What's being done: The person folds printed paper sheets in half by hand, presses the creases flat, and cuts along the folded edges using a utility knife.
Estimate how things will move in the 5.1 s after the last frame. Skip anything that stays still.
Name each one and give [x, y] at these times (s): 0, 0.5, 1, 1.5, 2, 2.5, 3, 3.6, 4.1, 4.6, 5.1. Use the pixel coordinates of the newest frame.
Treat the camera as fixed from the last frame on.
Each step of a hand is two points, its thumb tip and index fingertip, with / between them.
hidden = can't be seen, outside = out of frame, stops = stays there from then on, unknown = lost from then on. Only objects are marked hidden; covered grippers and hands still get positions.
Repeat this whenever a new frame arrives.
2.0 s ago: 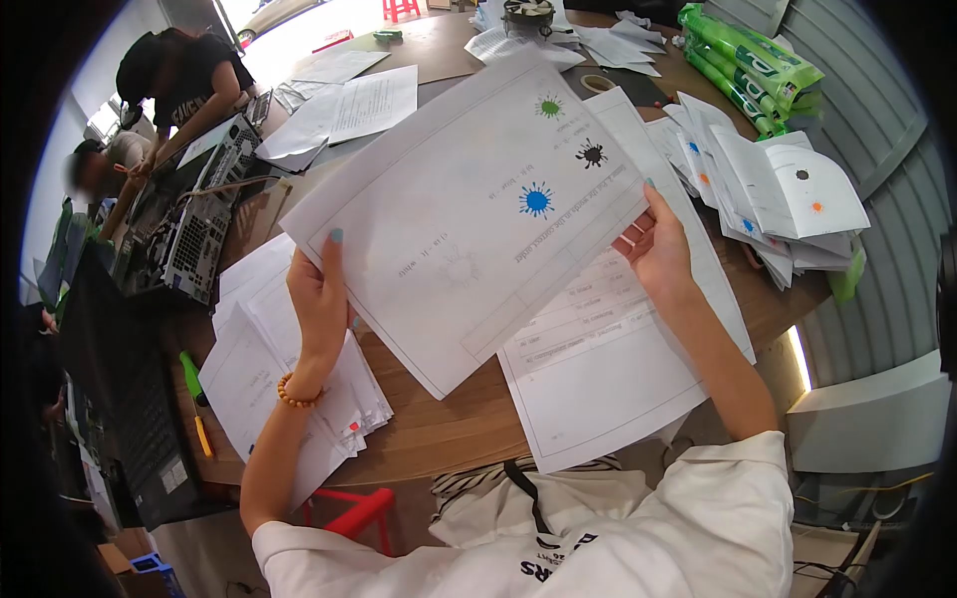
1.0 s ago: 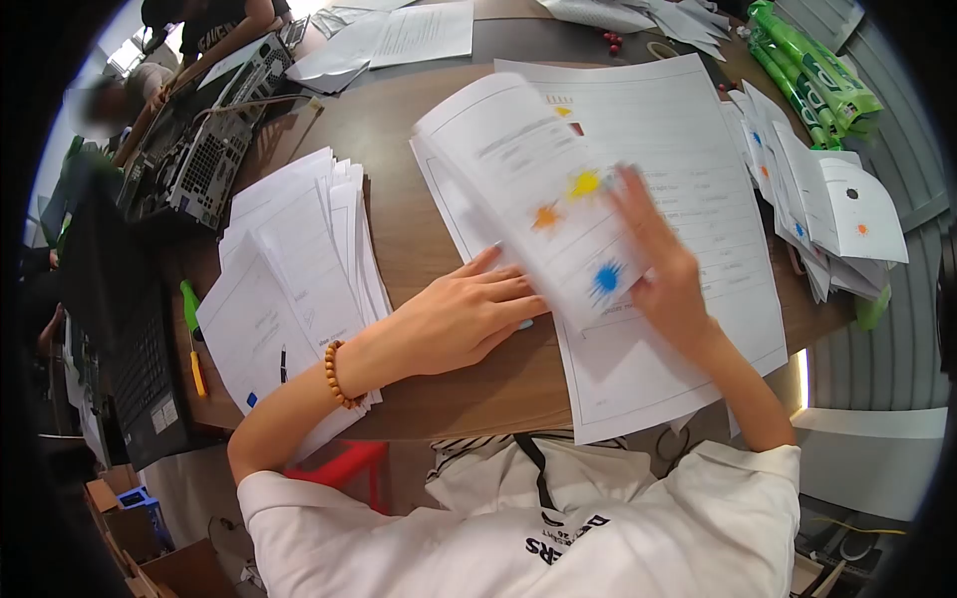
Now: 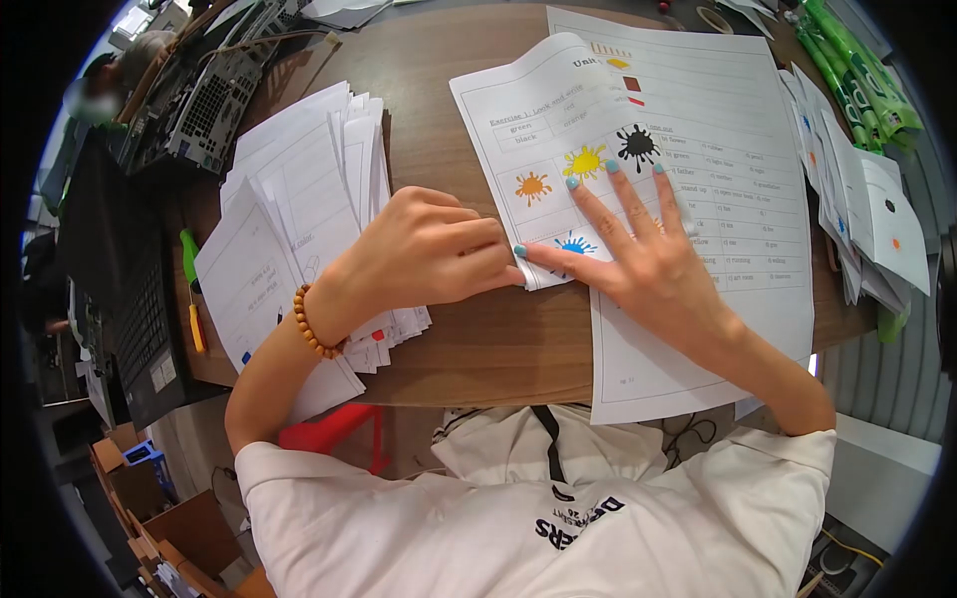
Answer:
worksheet with colorful paint splats: [565, 157] [578, 152] [576, 157] [547, 148] [549, 148] [742, 50] [852, 177] [849, 167] stops
large worksheet with text exercises: [703, 202] [703, 202] [703, 202] [703, 202] [703, 202] [703, 202] [703, 202] [643, 257] [582, 137] [590, 140] [588, 124]
left hand: [502, 272]/[496, 260] [512, 303]/[515, 269] [523, 267]/[525, 231] [524, 276]/[524, 242] [524, 272]/[528, 232] [525, 263]/[553, 216] [527, 289]/[572, 232] [490, 426]/[548, 315] [483, 174]/[482, 190] [480, 150]/[437, 70] [539, 266]/[542, 190]
right hand: [594, 261]/[531, 240] [574, 310]/[562, 228] [637, 329]/[647, 229] [640, 189]/[628, 130] [598, 36]/[602, 50] [829, 117]/[817, 105] [861, 259]/[876, 226] [812, 377]/[815, 365] [692, 117]/[685, 37] [608, 277]/[615, 181] [600, 266]/[610, 169]

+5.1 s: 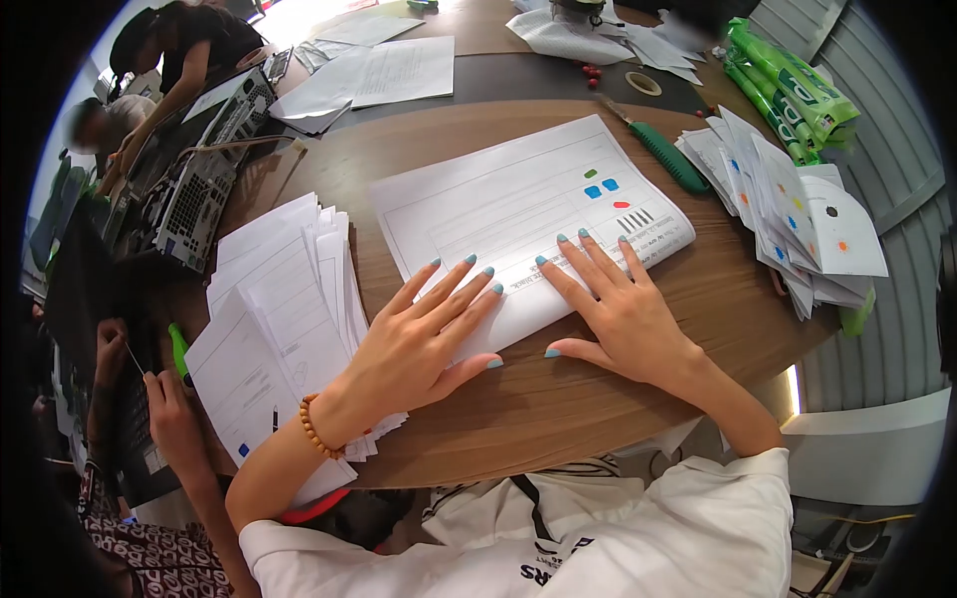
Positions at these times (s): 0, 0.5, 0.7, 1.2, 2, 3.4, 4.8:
large worksheet with text exercises: [526, 224] [528, 223] [524, 225] [515, 219] [534, 217] [559, 254] [506, 230]
left hand: [495, 358]/[491, 293] [482, 348]/[486, 287] [486, 350]/[484, 289] [502, 411]/[520, 317] [508, 418]/[536, 331] [502, 418]/[509, 305] [451, 351]/[447, 330]
right hand: [550, 349]/[548, 264] [544, 347]/[545, 264] [553, 348]/[547, 263] [573, 361]/[552, 258] [621, 329]/[656, 249] [582, 405]/[595, 345] [565, 286]/[508, 253]

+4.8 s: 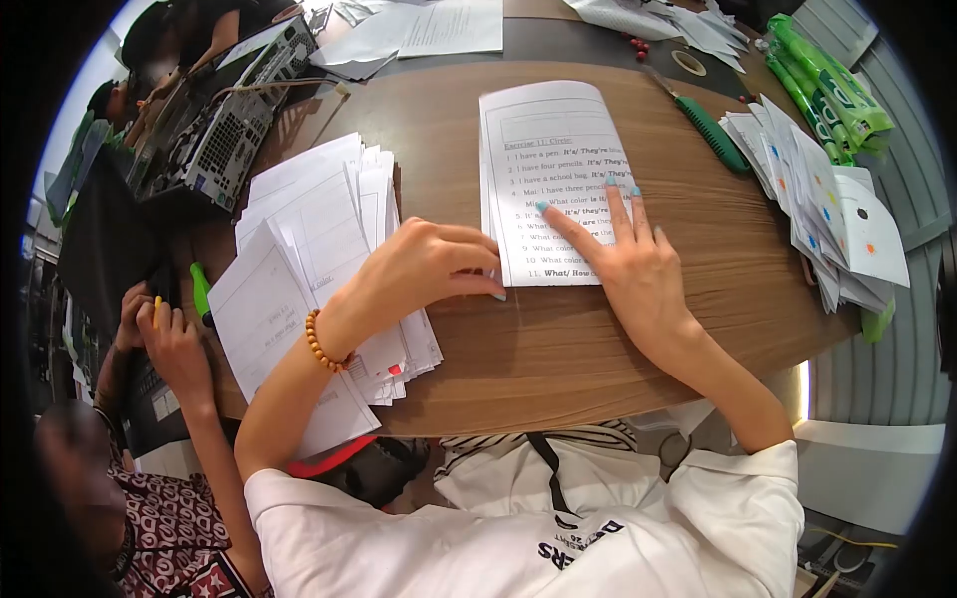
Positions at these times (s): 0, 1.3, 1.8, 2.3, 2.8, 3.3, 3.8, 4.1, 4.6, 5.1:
large worksheet with text exercises: [553, 182] [558, 177] [552, 176] [553, 154] [566, 116] [534, 112] [551, 119] [553, 171] [564, 189] [558, 176]
left hand: [494, 293]/[491, 272] [483, 299]/[503, 161] [473, 279]/[491, 238] [475, 252]/[471, 235] [468, 205]/[465, 177] [477, 206]/[493, 229] [473, 200]/[488, 223] [467, 226]/[465, 255] [472, 246]/[457, 274] [477, 244]/[461, 270]
right hand: [609, 242]/[557, 202] [579, 235]/[509, 209] [575, 232]/[521, 211] [632, 225]/[628, 180] [616, 208]/[602, 197] [601, 210]/[592, 193] [618, 222]/[599, 216] [628, 211]/[630, 194] [603, 120]/[609, 91] [569, 148]/[588, 107]

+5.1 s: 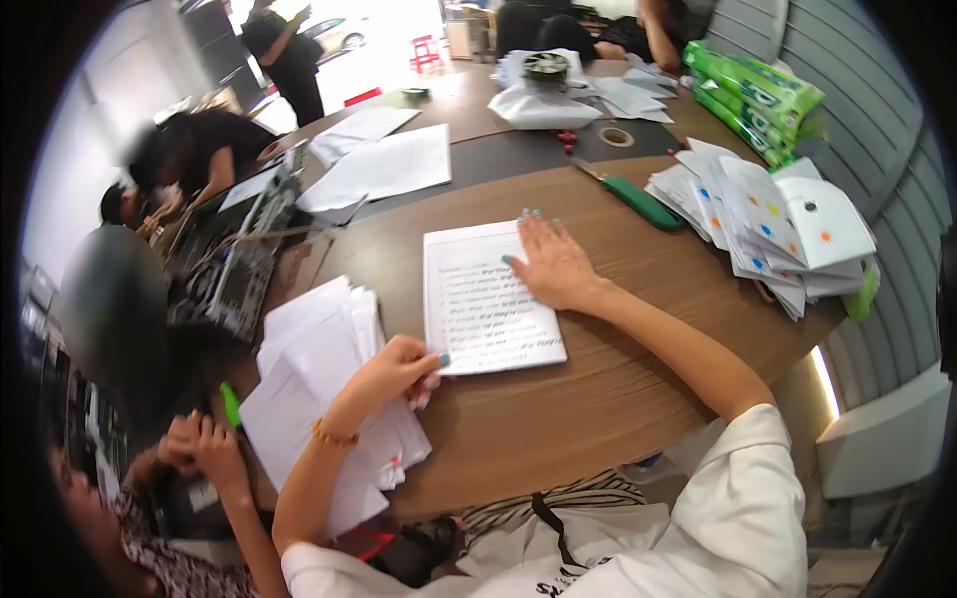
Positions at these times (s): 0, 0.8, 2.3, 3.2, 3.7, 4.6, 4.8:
large worksheet with text exercises: [490, 296] [479, 293] [473, 273] [469, 302] stops
green utility knife: [634, 197] [634, 197] [634, 197] [623, 371] [617, 360] [567, 291] [544, 261]
stack of white printed sheets: [321, 389] [321, 412] [332, 381] stops
left hand: [446, 357]/[437, 380] [326, 487]/[301, 455] [457, 346]/[471, 305] [505, 319]/[499, 266] [516, 333]/[485, 265] unknown
right hand: [511, 261]/[523, 219] [371, 427]/[342, 388] [520, 276]/[514, 253] [645, 390]/[642, 348] [636, 380]/[631, 339] [585, 307]/[577, 273] [561, 276]/[553, 246]

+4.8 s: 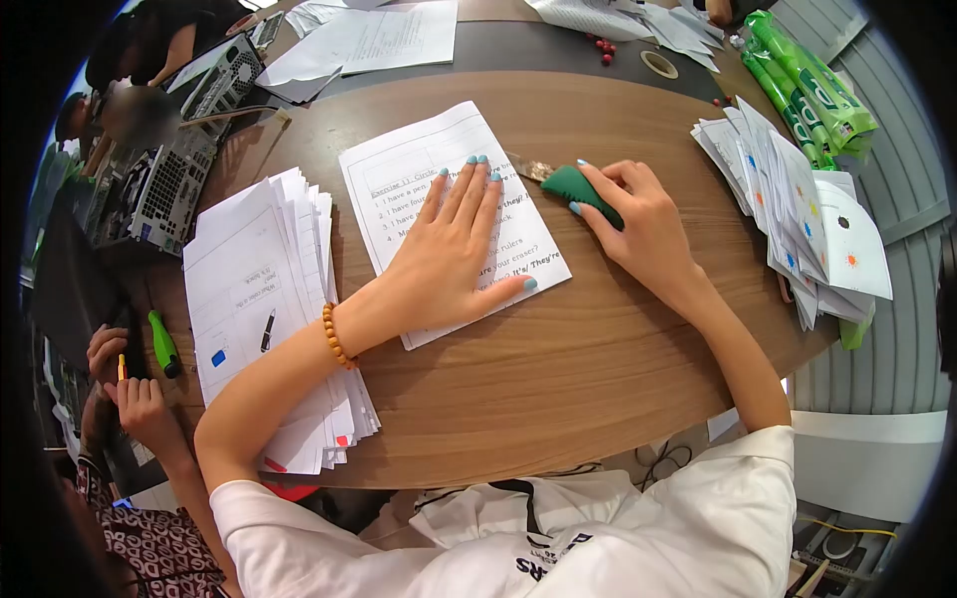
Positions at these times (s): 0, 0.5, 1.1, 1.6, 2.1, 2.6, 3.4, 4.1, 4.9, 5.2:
large worksheet with text exercises: [452, 220] [453, 219] [448, 212] [468, 193] [482, 201] [476, 199] [489, 191] [482, 182] [476, 201] [477, 206]
green utility knife: [565, 184] [574, 105] [587, 156] [638, 344] [580, 417] [581, 407] [614, 323] [557, 263] [661, 253] [672, 323]
left hand: [520, 279]/[488, 183] [518, 277]/[493, 182] [487, 259]/[501, 173] [490, 239]/[524, 195] [489, 242]/[532, 212] [491, 244]/[532, 211] [513, 251]/[536, 219] [511, 255]/[535, 220] [516, 262]/[525, 193] [500, 245]/[520, 190]
right hand: [585, 209]/[584, 168] [575, 137]/[584, 116] [570, 204]/[599, 154] [645, 384]/[657, 329] [588, 468]/[606, 401] [589, 454]/[607, 389] [583, 346]/[611, 292] [560, 291]/[582, 245] [659, 284]/[676, 243] [673, 350]/[691, 306]

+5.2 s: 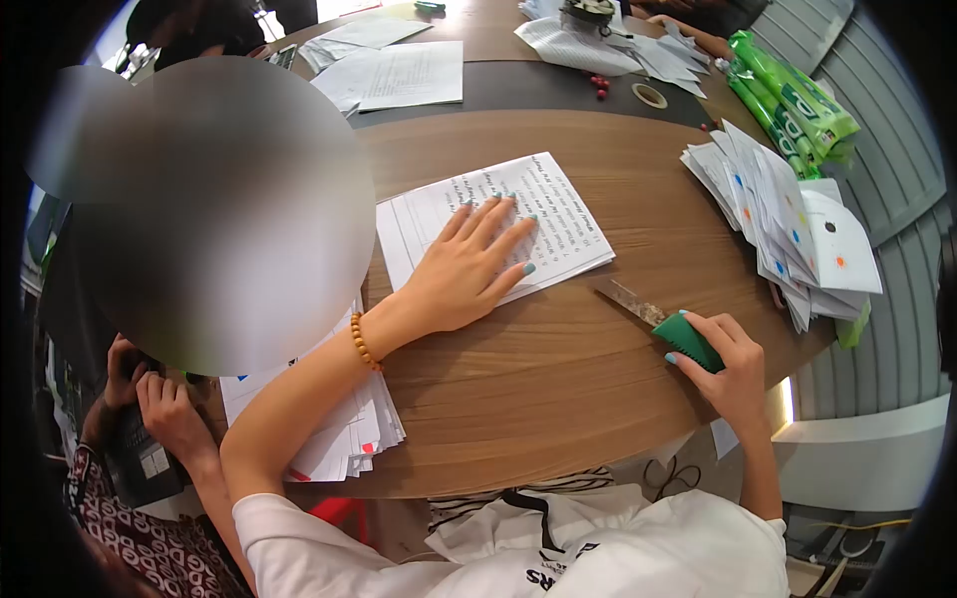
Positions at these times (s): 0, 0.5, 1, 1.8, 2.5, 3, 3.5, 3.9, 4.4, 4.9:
green utility knife: [673, 330] [663, 321] [667, 319] [662, 308] [658, 299] [612, 189] [693, 280] [675, 326] [661, 300] [593, 131]

